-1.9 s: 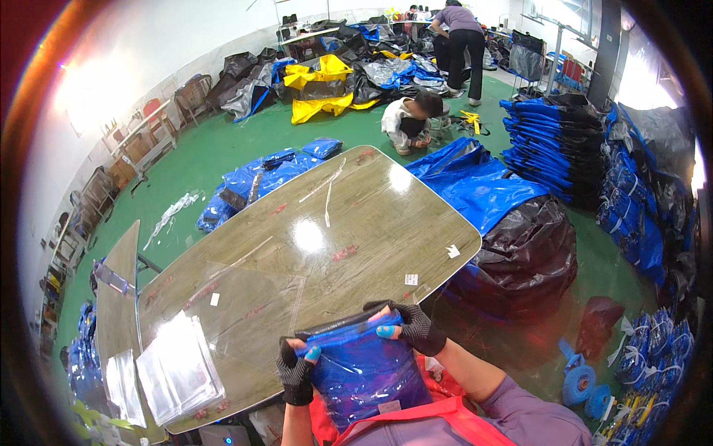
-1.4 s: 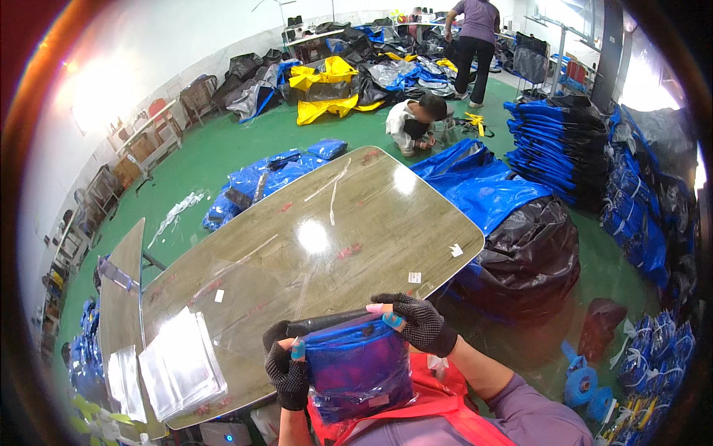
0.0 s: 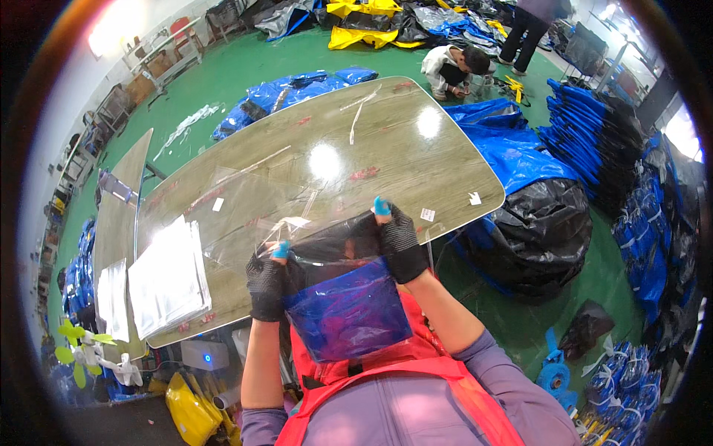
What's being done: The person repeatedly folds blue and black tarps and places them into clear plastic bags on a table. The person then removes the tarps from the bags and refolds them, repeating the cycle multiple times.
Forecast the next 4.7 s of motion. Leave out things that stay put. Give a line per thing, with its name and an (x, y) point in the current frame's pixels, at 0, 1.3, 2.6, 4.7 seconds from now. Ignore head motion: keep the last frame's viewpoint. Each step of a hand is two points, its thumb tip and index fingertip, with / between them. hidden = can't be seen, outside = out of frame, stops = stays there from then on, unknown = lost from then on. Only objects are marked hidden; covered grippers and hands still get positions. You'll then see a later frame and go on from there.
folded blue and black tarp in a clear plastic bag: (343, 292) (355, 286) (350, 275) hidden
large blue and black tarp with black straps: (521, 190) (521, 190) (521, 190) (409, 219)
left hand: (279, 245)/(286, 247) (277, 220)/(288, 215) (255, 238)/(276, 231) (351, 188)/(332, 180)
right hand: (370, 211)/(366, 218) (339, 175)/(329, 165) (391, 188)/(373, 190) (471, 318)/(470, 324)

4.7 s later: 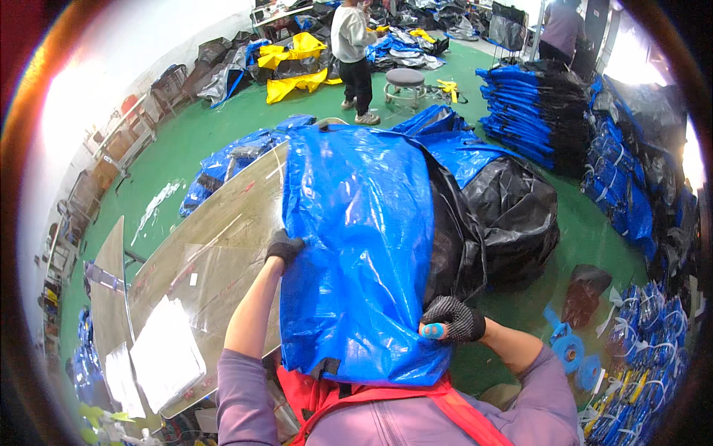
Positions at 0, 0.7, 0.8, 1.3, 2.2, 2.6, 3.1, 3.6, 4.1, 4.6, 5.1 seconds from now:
large blue and black tarp with black straps: (368, 251) (271, 281) (265, 277) (265, 261) (276, 287) (292, 270) (287, 291) (281, 295) (277, 273) (284, 261) (294, 276)
left hand: (303, 239)/(287, 235) (190, 354)/(177, 352) (193, 320)/(178, 305) (282, 268)/(269, 245) (308, 279)/(304, 260) (350, 289)/(345, 253) (336, 302)/(331, 274) (245, 442)/(240, 432) (398, 363)/(414, 343) (281, 262)/(272, 244) (285, 263)/(282, 249)
right hand: (424, 331)/(430, 336) (394, 195)/(397, 187) (383, 187)/(380, 163) (332, 157)/(350, 147) (329, 223)/(319, 210) (384, 272)/(391, 281) (296, 241)/(281, 223) (344, 222)/(336, 193) (310, 205)/(300, 186) (311, 195)/(309, 189) (330, 219)/(322, 199)

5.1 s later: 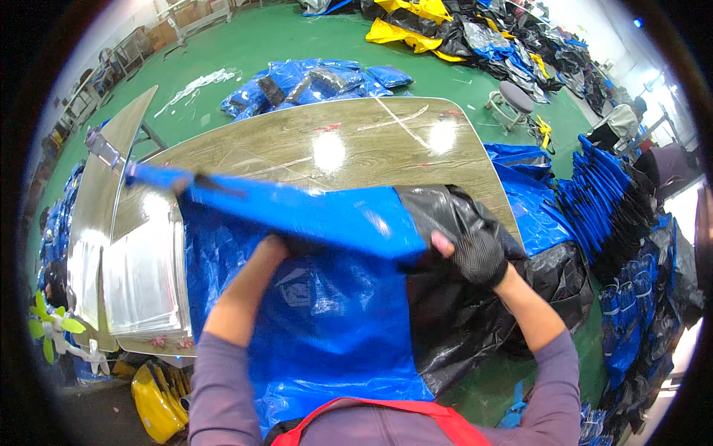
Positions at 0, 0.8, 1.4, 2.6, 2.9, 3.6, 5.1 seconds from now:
large blue and black tarp with black straps: (356, 284) (356, 301) (363, 326) (336, 282) (340, 278) (363, 276) (348, 275)
left hand: (329, 235)/(332, 215) (275, 249)/(268, 222) (236, 258)/(229, 228) (192, 350)/(193, 341) (204, 325)/(180, 300) (387, 288)/(395, 249) (204, 316)/(197, 306)
right hand: (436, 244)/(435, 211) (417, 263)/(415, 223) (447, 290)/(452, 253) (417, 253)/(424, 244) (418, 255)/(427, 247) (447, 262)/(462, 215) (417, 219)/(434, 221)

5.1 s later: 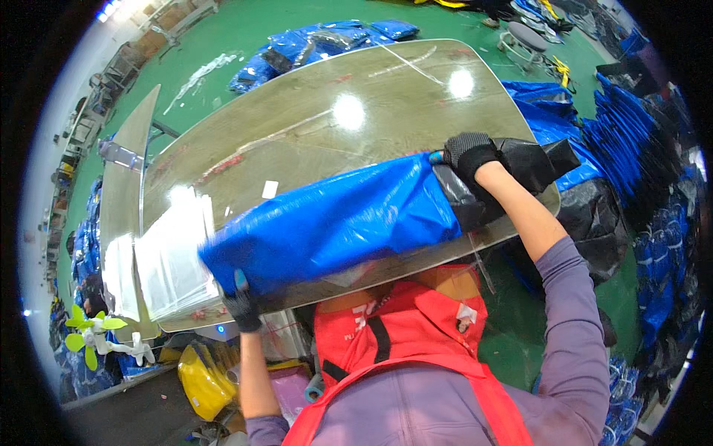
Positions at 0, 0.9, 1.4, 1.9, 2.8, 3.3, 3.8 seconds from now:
large blue and black tarp with black straps: (379, 217) (404, 217) (405, 217) (369, 231) (343, 232) (417, 198) (429, 206)
left hand: (240, 280)/(233, 273) (449, 228)/(436, 177) (478, 229)/(473, 178) (393, 251)/(400, 225) (226, 262)/(233, 254) (428, 250)/(440, 206) (424, 245)/(446, 226)
right hand: (442, 156)/(460, 157) (501, 185)/(499, 157) (545, 215)/(557, 210) (412, 256)/(409, 204) (328, 240)/(325, 206) (362, 255)/(359, 228) (421, 265)/(432, 224)

